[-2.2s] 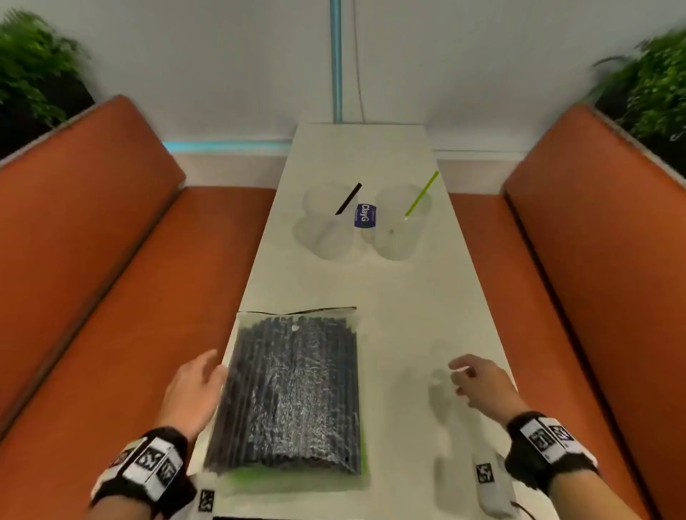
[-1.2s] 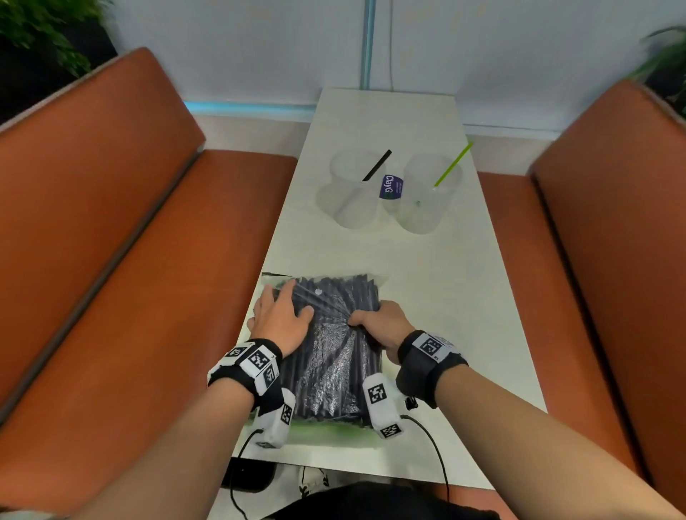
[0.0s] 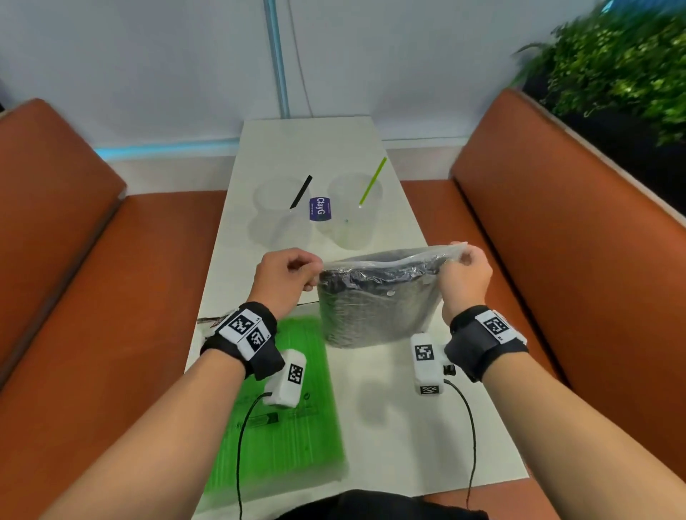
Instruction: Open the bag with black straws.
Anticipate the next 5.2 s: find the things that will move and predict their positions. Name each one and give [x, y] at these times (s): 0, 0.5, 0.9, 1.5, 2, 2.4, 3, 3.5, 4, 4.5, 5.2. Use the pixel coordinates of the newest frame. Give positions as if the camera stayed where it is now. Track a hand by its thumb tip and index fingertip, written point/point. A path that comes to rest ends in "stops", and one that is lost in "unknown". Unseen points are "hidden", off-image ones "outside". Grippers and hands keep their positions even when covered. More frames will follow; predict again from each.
clear bag of black straws: [381, 297] [381, 298] [378, 294] [383, 290] [395, 294] [395, 269] [256, 283] [239, 319] [181, 281] [226, 344] [229, 354]
bag of green straws: [277, 407] [277, 407] [277, 407] [277, 407] [277, 407] [277, 407] [277, 407] [262, 437] [265, 386] [287, 395] [294, 421]
left hand: [315, 267]/[320, 266] [318, 265]/[319, 263] [317, 263]/[318, 266] [308, 258]/[310, 261] [370, 256]/[369, 263] [389, 237]/[382, 239] [307, 280]/[294, 291] [283, 312]/[271, 318] [136, 253]/[127, 263] [289, 335]/[286, 336] [287, 338]/[288, 319]
right hand: [450, 271]/[446, 252] [350, 251]/[342, 244] [327, 255]/[326, 257] [455, 233]/[446, 234] [464, 237]/[458, 238] [424, 247]/[425, 254] [290, 302]/[276, 306] [292, 393]/[297, 390] [312, 360]/[315, 355] [307, 355]/[311, 346] [318, 350]/[320, 351]

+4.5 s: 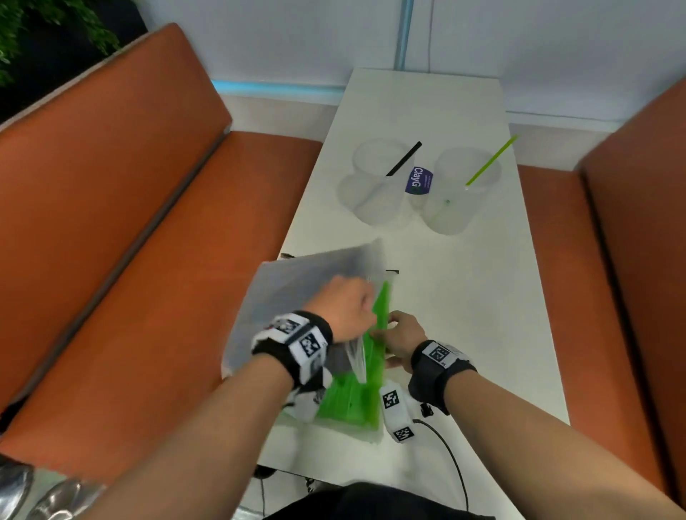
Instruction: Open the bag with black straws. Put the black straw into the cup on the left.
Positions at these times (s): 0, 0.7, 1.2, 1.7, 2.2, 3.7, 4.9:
clear bag of black straws: [300, 306] [301, 313] [309, 314] [296, 316] [297, 314] [303, 321] [296, 318]
bag of green straws: [345, 370] [345, 404] stops
translucent plastic cup: [382, 181] [382, 181] [382, 181] [375, 176] [381, 180] [460, 273] [460, 273]
single black straw: [400, 163] [400, 163] [400, 163] [400, 163] [410, 170] [475, 268] [475, 268]
left hand: [363, 314]/[361, 315] [358, 314]/[363, 295] [365, 311]/[364, 313] [365, 315]/[360, 316] [366, 313]/[362, 317] [367, 299]/[366, 302] [366, 295]/[363, 300]
right hand: [371, 334]/[376, 325] [384, 333]/[386, 335] [393, 331]/[392, 336] [380, 195]/[383, 162] [388, 194]/[384, 187] [369, 320]/[363, 317] [359, 325]/[355, 322]

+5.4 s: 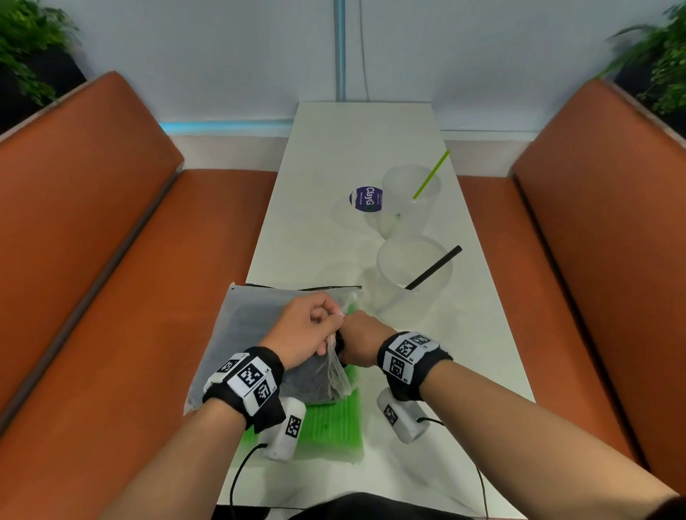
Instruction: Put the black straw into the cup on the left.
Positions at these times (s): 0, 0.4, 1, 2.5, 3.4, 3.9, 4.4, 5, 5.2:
bundle of black straws: hidden [348, 332] [395, 330] [432, 270] [437, 266] [512, 224] [453, 252] [429, 255] [422, 257]
left hand: [337, 316]/[336, 321] [335, 316]/[333, 322] [337, 312]/[335, 316] [419, 332]/[403, 327] [342, 247]/[377, 256] [397, 290]/[398, 269] [399, 302]/[402, 277] stops
right hand: [341, 350]/[343, 345] [361, 339]/[355, 325] [449, 337]/[446, 339] [410, 256]/[410, 244] [456, 228]/[454, 227] [520, 194]/[531, 192] [446, 234]/[451, 227] [434, 237]/[458, 204] [420, 246]/[428, 215]

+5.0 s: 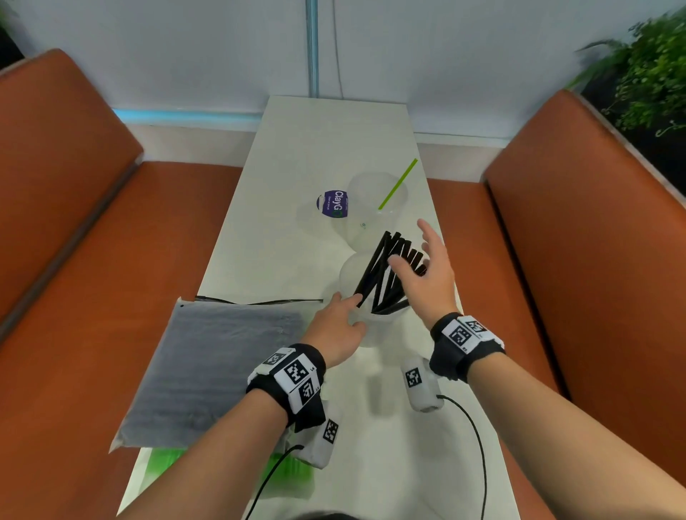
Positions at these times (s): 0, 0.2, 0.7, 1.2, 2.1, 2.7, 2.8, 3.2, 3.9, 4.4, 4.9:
bundle of black straws: [388, 274] [382, 276] [382, 303] stops
bundle of black straws: hidden hidden hidden hidden hidden [308, 366] [323, 364] [372, 345] [350, 331] [386, 295] [398, 273]
left hand: [359, 322]/[361, 292] [360, 325]/[364, 297] [326, 319]/[343, 305] [293, 344]/[300, 318] [287, 329]/[290, 302] [283, 325]/[292, 304] [282, 321]/[291, 303] [282, 319]/[289, 305] [321, 256]/[330, 270] [340, 268]/[324, 241] [378, 345]/[369, 339]
right hand: [393, 256]/[419, 221] [380, 264]/[390, 231] [381, 243]/[376, 224] [325, 321]/[313, 324] [288, 371]/[280, 368] [331, 365]/[329, 363] [354, 367]/[353, 366] [420, 378]/[422, 373] [380, 367]/[380, 358] [357, 309]/[362, 303] [351, 275]/[356, 271]

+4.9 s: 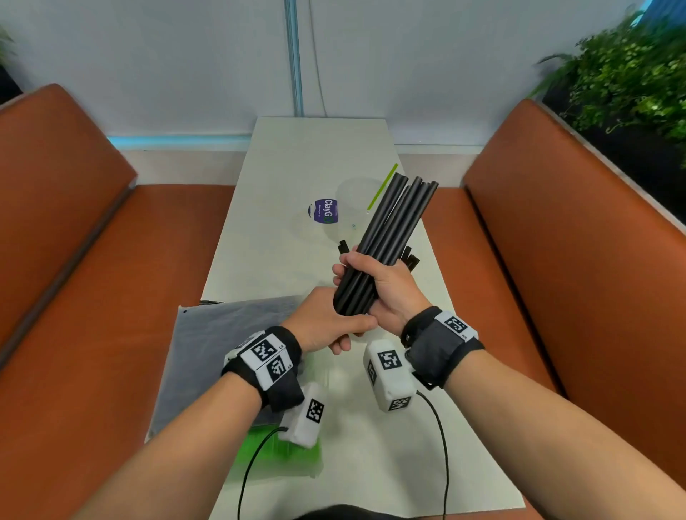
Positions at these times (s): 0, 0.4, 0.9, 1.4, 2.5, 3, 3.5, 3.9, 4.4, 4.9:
clear bag of black straws: [234, 362] [234, 362] [234, 362] [234, 362] [234, 362] [234, 362] [238, 360] [234, 362] [219, 361] [210, 363]
bundle of black straws: [384, 246] [379, 272] [381, 269] [441, 239] [364, 269] [375, 273] [378, 269] stops
left hand: [373, 321]/[365, 317] [355, 341]/[341, 334] [286, 249]/[324, 261] [333, 276]/[336, 272] [346, 310]/[355, 284] [350, 311]/[355, 284] [315, 302]/[311, 282] [289, 338]/[292, 314] [265, 328]/[281, 309] [267, 326]/[275, 309]
right hand: [344, 259]/[349, 255] [386, 228]/[388, 229] [394, 228]/[393, 233] [443, 205]/[448, 208] [335, 261]/[341, 222] [377, 238]/[372, 232] [363, 229]/[356, 225] [320, 306]/[309, 312] [282, 350]/[279, 346] [268, 364]/[267, 361]

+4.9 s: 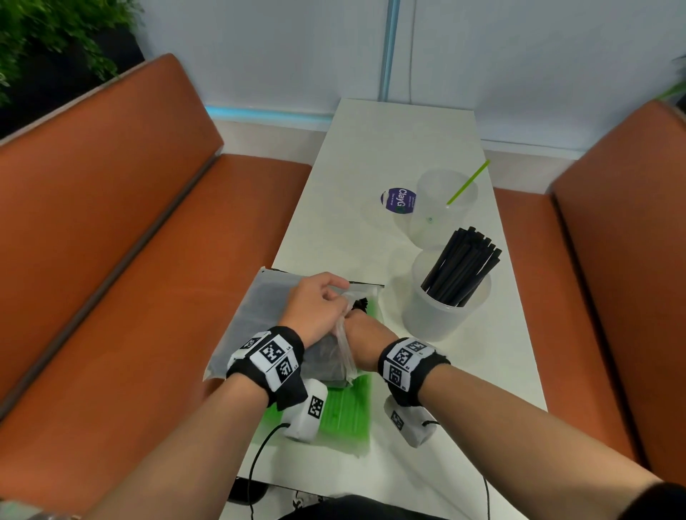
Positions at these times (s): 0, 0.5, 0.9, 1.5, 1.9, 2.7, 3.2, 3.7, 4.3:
bundle of black straws: hidden hidden [362, 327] [403, 332] [426, 310] [440, 324] [481, 258] [471, 265] [514, 249]
left hand: [340, 303]/[351, 288] [340, 301]/[353, 290] [344, 301]/[358, 293] [339, 291]/[356, 290] [349, 252]/[363, 261] [419, 228]/[436, 231] [430, 322]/[430, 303] [347, 228]/[378, 236] [402, 265]/[416, 272]
right hand: [332, 340]/[330, 337] [347, 336]/[347, 331] [366, 334]/[365, 325] [454, 341]/[449, 342] [477, 357]/[480, 353] [414, 322]/[415, 312] [458, 238]/[469, 228] [519, 215]/[522, 225] [529, 210]/[542, 214]

